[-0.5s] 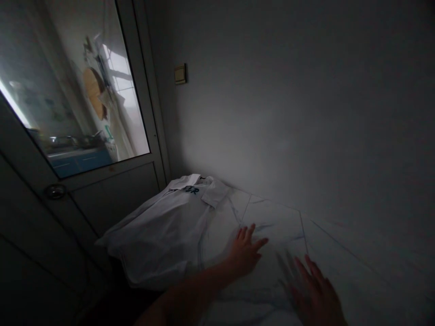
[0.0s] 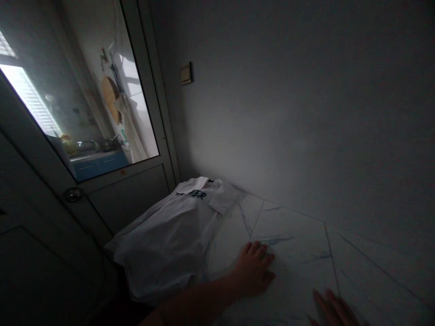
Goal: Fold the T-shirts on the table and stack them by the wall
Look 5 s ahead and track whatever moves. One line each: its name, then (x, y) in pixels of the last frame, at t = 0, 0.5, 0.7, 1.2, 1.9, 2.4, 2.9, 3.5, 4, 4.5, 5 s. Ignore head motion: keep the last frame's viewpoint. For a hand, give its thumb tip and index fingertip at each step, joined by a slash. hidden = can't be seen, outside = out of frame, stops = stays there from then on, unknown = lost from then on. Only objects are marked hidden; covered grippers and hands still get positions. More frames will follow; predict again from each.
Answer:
white T-shirt with dark lettering: (173, 237) (173, 237) (173, 237) (166, 228) (187, 277) outside (248, 311) hidden hidden hidden (318, 297)
left hand: (277, 279)/(276, 258) (269, 266)/(264, 242) (227, 210)/(217, 198) (232, 213)/(232, 207) unknown

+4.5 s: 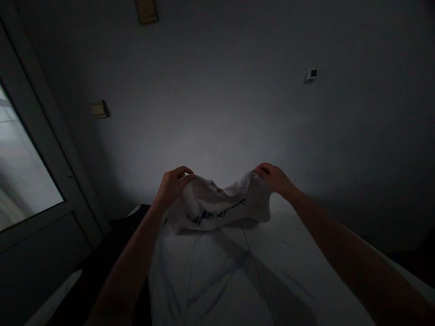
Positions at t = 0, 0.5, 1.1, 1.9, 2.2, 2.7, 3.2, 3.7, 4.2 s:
white T-shirt with dark lettering: (217, 208) (222, 225) (220, 224) (223, 228) (218, 220) (221, 212) (224, 214) (222, 218) (222, 214)
left hand: (194, 176)/(193, 177) (217, 205)/(218, 206) (207, 207)/(216, 209) (228, 213)/(226, 210) (200, 201)/(201, 199) (198, 196)/(197, 194) (213, 209)/(217, 205) (212, 209)/(219, 205) (212, 207)/(211, 201)
right hand: (250, 170)/(254, 174) (224, 210)/(225, 211) (221, 216)/(230, 213) (223, 211)/(227, 214) (232, 216)/(230, 206) (239, 197)/(239, 198) (239, 206)/(238, 210) (228, 211)/(230, 212) (241, 198)/(243, 198)

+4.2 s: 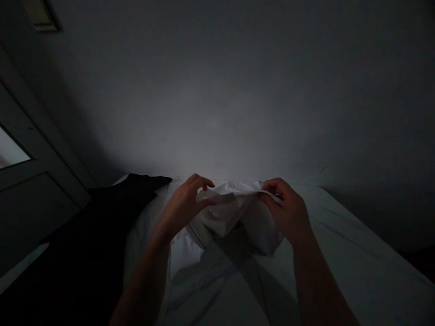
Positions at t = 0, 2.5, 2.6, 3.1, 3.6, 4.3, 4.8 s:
white T-shirt with dark lettering: (228, 216) (216, 260) (217, 255) (220, 244) (219, 248) (220, 253) (220, 246)
left hand: (212, 198)/(211, 189) (188, 191)/(186, 193) (189, 190)/(187, 192) (192, 181)/(190, 181) (197, 183)/(199, 184) (201, 190)/(200, 183) (184, 180)/(184, 180)
right hand: (261, 192)/(264, 192) (255, 198)/(259, 202) (253, 196)/(257, 199) (250, 185)/(252, 186) (249, 183)/(249, 181) (246, 192)/(249, 185) (268, 188)/(267, 188)

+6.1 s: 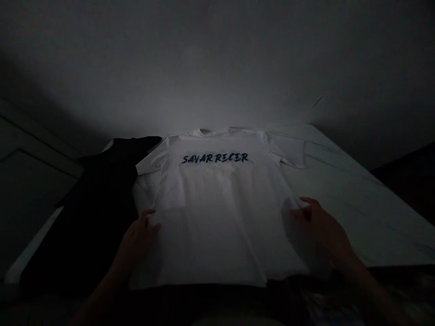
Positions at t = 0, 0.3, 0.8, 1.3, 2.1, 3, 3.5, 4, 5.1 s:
white T-shirt with dark lettering: (219, 204) (220, 202) (218, 197) (218, 197) (218, 197) (218, 197) (208, 191) hidden (218, 192)
left hand: (156, 224)/(153, 213) (150, 234)/(152, 226) (194, 224)/(193, 207) (187, 220)/(182, 203) (209, 156)/(206, 148) (189, 146)/(187, 141) (155, 153)/(152, 151) unknown
right hand: (291, 208)/(296, 199) (309, 221)/(310, 213) (243, 224)/(242, 205) (270, 215)/(270, 198) (214, 160)/(213, 152) (242, 140)/(243, 134) (176, 157)/(176, 153) (164, 161)/(166, 154) (150, 183)/(146, 178)

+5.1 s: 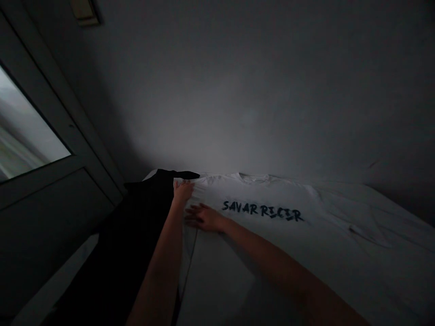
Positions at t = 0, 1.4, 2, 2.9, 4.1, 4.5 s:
white T-shirt with dark lettering: (258, 249) (246, 246) (246, 246) (246, 246) (263, 248) (257, 251)
left hand: (190, 188)/(195, 185) (201, 188)/(199, 179) (201, 186)/(199, 180) (201, 315)/(203, 281) (203, 233)/(207, 217) (203, 241)/(202, 218)
right hand: (190, 224)/(186, 215) (228, 190)/(228, 181) (351, 206)/(350, 198) outside (176, 184)/(177, 178) (194, 171)/(194, 170)

